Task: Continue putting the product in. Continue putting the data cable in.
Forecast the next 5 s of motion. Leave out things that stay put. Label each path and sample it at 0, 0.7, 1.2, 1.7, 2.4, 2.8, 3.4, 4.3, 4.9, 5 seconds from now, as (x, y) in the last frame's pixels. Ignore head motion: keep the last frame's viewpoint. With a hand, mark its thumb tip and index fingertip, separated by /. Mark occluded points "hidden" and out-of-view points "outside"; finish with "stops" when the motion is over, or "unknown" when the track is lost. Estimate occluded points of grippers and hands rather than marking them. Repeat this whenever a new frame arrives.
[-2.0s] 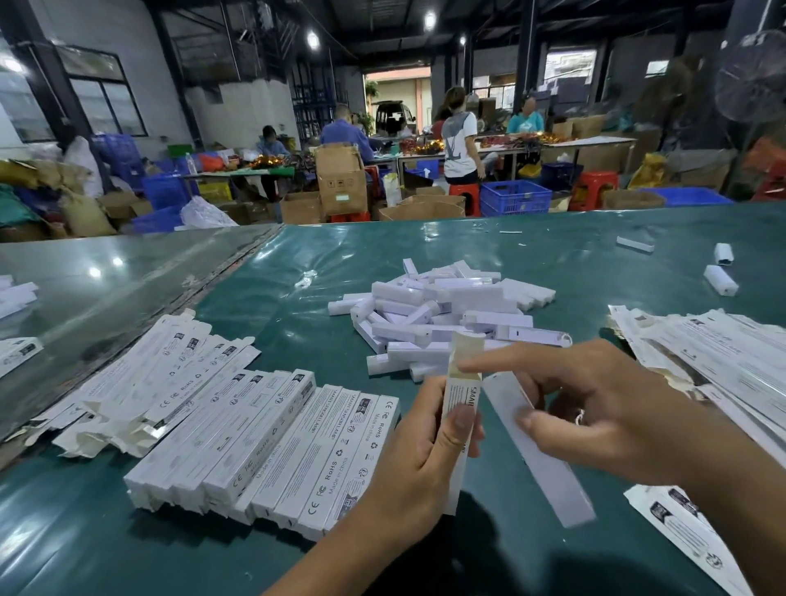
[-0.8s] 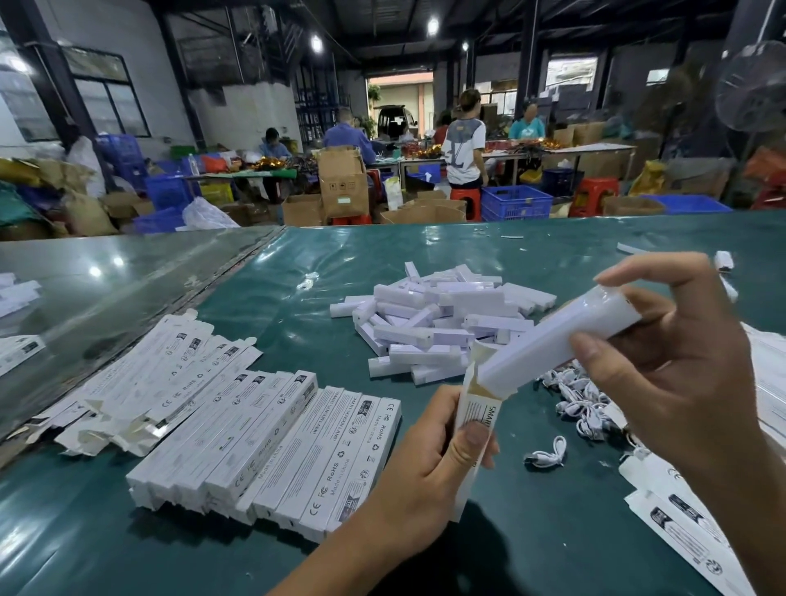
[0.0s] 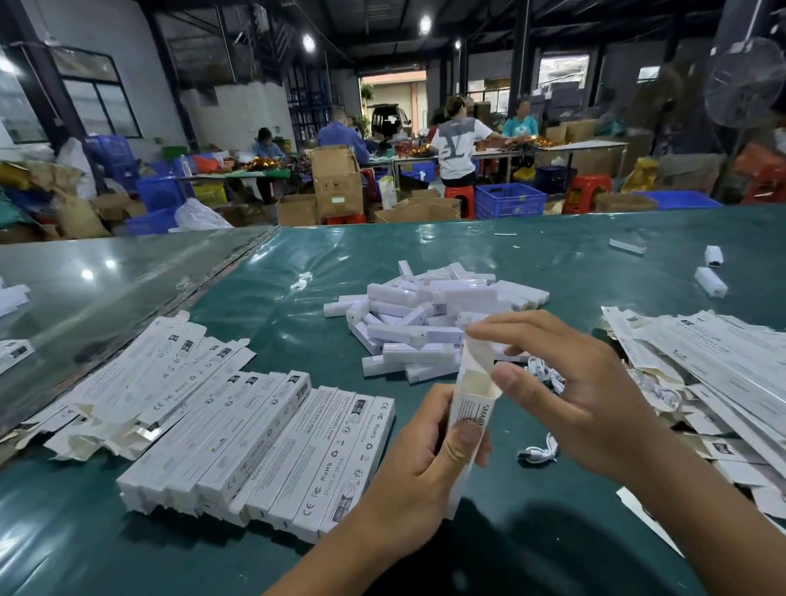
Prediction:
white printed packaging box: (468, 430) (454, 432) (456, 432) (451, 433) (457, 433) (468, 432) (470, 434) (453, 432) (462, 436) (463, 439)
coiled white data cable: (538, 452) (529, 442) (499, 374) (482, 389) (501, 361) (491, 367) hidden hidden hidden hidden
left hand: (479, 409)/(488, 412) (468, 403)/(475, 387) (472, 403)/(479, 387) (466, 400)/(471, 387) (477, 409)/(482, 393) (487, 412)/(493, 396) (490, 414)/(496, 407) (473, 410)/(443, 351) (471, 420)/(465, 363) (472, 419)/(469, 368)
right hand: (497, 358)/(466, 331) (511, 446)/(547, 433) (496, 385)/(480, 367) (476, 397)/(474, 390) (500, 362)/(497, 356) (494, 378)/(486, 351) (490, 378)/(486, 373) (489, 372)/(479, 362) (486, 372)/(485, 340) (479, 367)/(489, 328)

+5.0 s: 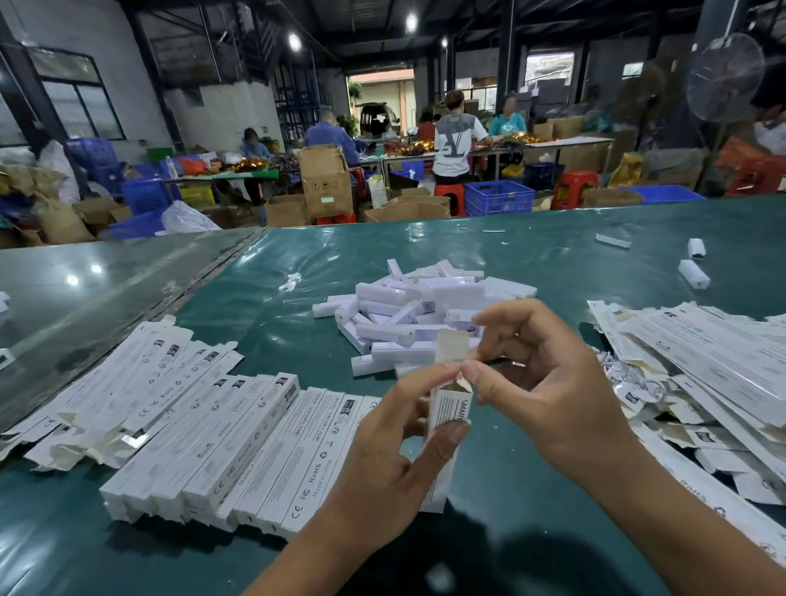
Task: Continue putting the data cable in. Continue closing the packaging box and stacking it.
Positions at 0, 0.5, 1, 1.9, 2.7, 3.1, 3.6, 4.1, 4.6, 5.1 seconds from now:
white printed packaging box: (447, 436) (445, 443) (448, 442) (460, 419) (464, 433) (272, 430) (268, 439) stops
white printed packaging box: (650, 519) (650, 519) (650, 519) (650, 519) (650, 519) (650, 519) (742, 573) (726, 543) (491, 446) (474, 421)
left hand: (458, 416)/(453, 365) (463, 415)/(419, 362) (463, 415)/(437, 350) (477, 449)/(454, 387) (480, 450)/(463, 422) (303, 406)/(271, 397) (393, 410)/(376, 367) (476, 452)/(467, 416) (492, 477)/(482, 415) (459, 450)/(452, 435)
right hand: (463, 364)/(473, 325) (455, 380)/(446, 369) (459, 370)/(447, 365) (468, 365)/(463, 335) (500, 383)/(467, 366) (491, 355)/(488, 357) (597, 469)/(630, 426) (567, 417)/(600, 415) (468, 398)/(471, 391) (504, 384)/(498, 367)

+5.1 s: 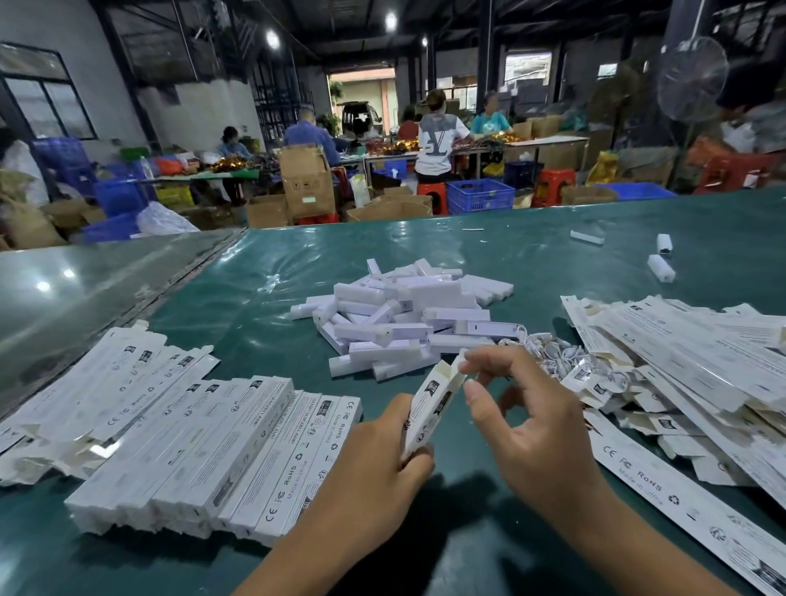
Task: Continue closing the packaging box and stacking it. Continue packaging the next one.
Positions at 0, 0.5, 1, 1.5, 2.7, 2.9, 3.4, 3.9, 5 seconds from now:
white printed packaging box: (424, 418) (429, 426) (440, 424) (431, 428) (438, 429) (453, 437) (462, 469) (436, 411) (401, 399)
left hand: (432, 446)/(425, 432) (435, 448)/(428, 431) (442, 447)/(439, 423) (438, 447)/(438, 421) (446, 448)/(442, 425) (455, 458)/(454, 430) (461, 470)/(466, 434) (409, 393)/(402, 373) (440, 413)/(425, 424)
right hand: (472, 380)/(466, 364) (472, 370)/(458, 365) (466, 382)/(474, 357) (454, 386)/(432, 356) (460, 378)/(439, 373) (510, 356)/(451, 353) (453, 414)/(413, 372) (494, 401)/(465, 394) (418, 351)/(426, 349)

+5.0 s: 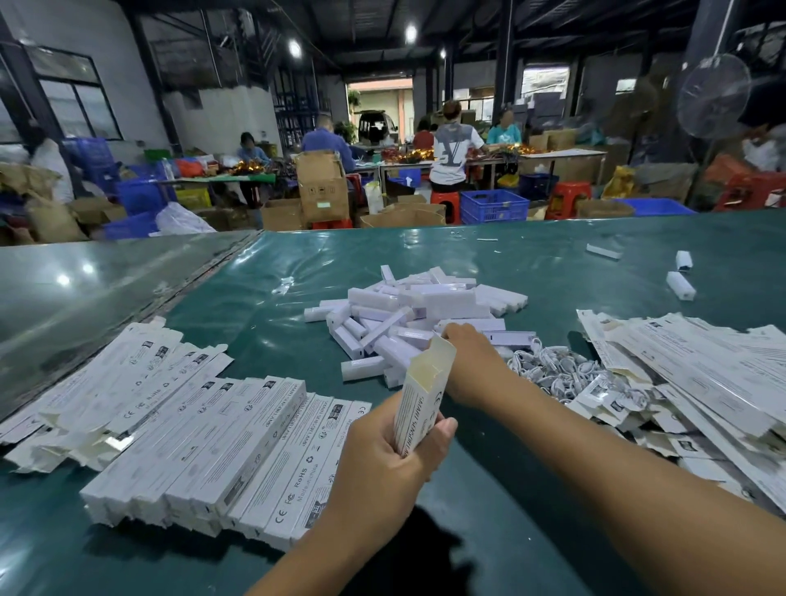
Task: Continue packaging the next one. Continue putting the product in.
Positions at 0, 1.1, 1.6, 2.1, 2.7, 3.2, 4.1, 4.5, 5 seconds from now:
white printed packaging box: (419, 406) (439, 432) (441, 446) (442, 436) (409, 414) (431, 428) (414, 427) (414, 430) (405, 421)
white bar-shaped lamp: hidden (531, 364) (523, 393) (484, 398) hidden hidden hidden hidden hidden
coiled white data cable: hidden hidden hidden hidden (544, 409) (551, 390) (457, 425) (474, 431) (447, 423)
left hand: (456, 422)/(439, 432) (468, 449)/(443, 436) (480, 464)/(459, 438) (479, 453)/(461, 431) (443, 414)/(438, 402) (481, 442)/(457, 419) (464, 429)/(452, 430) (457, 430)/(448, 431) (448, 423)/(439, 424)
right hand: (431, 359)/(439, 357) (578, 332)/(556, 348) (563, 343)/(540, 372) (489, 377)/(473, 390) (529, 405)/(552, 403) (541, 376)/(551, 380) (458, 425)/(455, 424) (447, 446)/(448, 428) (457, 414)/(446, 407)

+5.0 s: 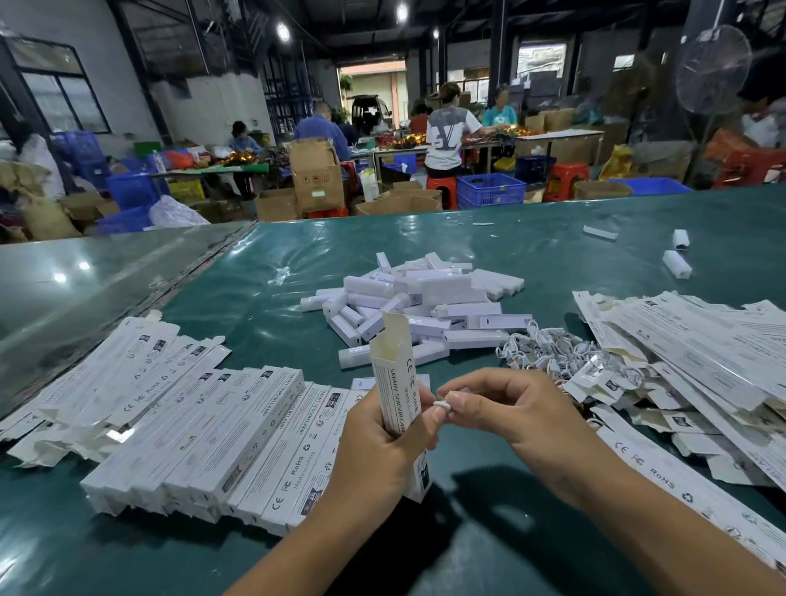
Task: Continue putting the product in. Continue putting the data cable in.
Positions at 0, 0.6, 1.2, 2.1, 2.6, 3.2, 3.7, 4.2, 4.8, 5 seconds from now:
white printed packaging box: (402, 406) (412, 411) (449, 413) (428, 407) (432, 424) (440, 438) (440, 445) (433, 436) (351, 366) (282, 418)
coiled white data cable: (442, 406) (454, 399) (487, 355) hidden hidden hidden hidden hidden hidden hidden
left hand: (444, 406)/(435, 407) (459, 422)/(446, 399) (490, 423)/(460, 424) (479, 418)/(466, 394) (452, 405)/(438, 362) (481, 427)/(430, 366) (469, 420)/(445, 370) (475, 438)/(436, 368) (374, 386)/(349, 366) (313, 402)/(287, 393)
right hand: (452, 397)/(441, 390) (455, 390)/(450, 385) (489, 359)/(491, 331) (476, 381)/(452, 364) (495, 358)/(462, 363) (464, 384)/(454, 378) (469, 382)/(450, 376) (468, 394)/(450, 370) (490, 347)/(495, 317) (516, 344)/(521, 313)

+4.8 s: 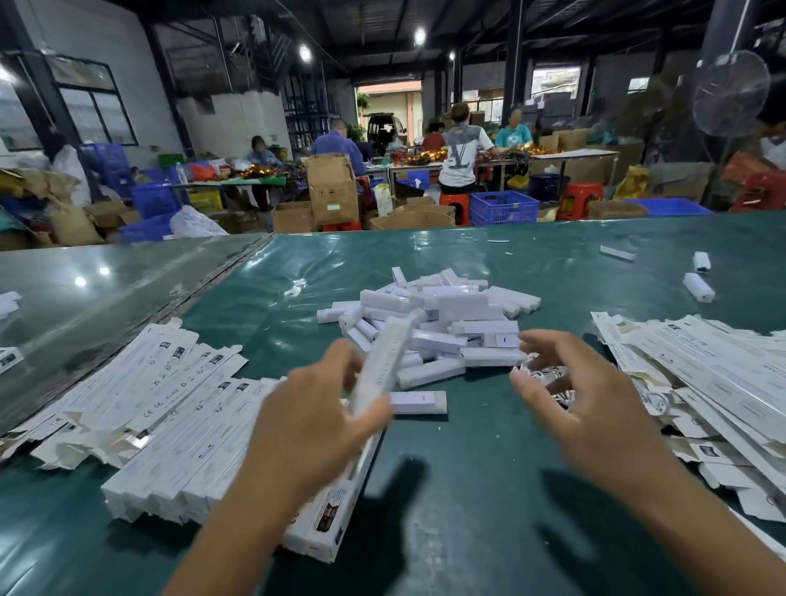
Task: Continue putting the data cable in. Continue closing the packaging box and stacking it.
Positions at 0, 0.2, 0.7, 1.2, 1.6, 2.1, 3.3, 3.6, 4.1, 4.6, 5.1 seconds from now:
white printed packaging box: (375, 381) (302, 431) (294, 445) stops
white printed packaging box: (726, 530) (727, 534) (728, 540) (677, 529) (451, 468) (405, 451) (465, 429) (458, 437) (456, 442) (460, 442) (472, 449)
coiled white data cable: hidden (566, 427) (566, 427) (548, 470) (531, 464) stops
left hand: (394, 401)/(369, 381) (330, 415)/(305, 405) (430, 440)/(419, 410) (490, 468)/(478, 448) (491, 491)/(483, 444) (455, 435)/(451, 427) (483, 464)/(477, 391) (479, 459)/(489, 393) (462, 464)/(476, 417) (467, 459)/(479, 411) (478, 470)/(487, 415)
right hand: (512, 366)/(516, 336) (537, 364)/(542, 333) (632, 485)/(689, 477) (613, 450)/(652, 458) (490, 408)/(496, 429) (439, 456)/(436, 390) (489, 390)/(479, 381) (483, 398)/(460, 385) (482, 396)/(455, 393) (495, 386)/(465, 395) (515, 360)/(469, 361)

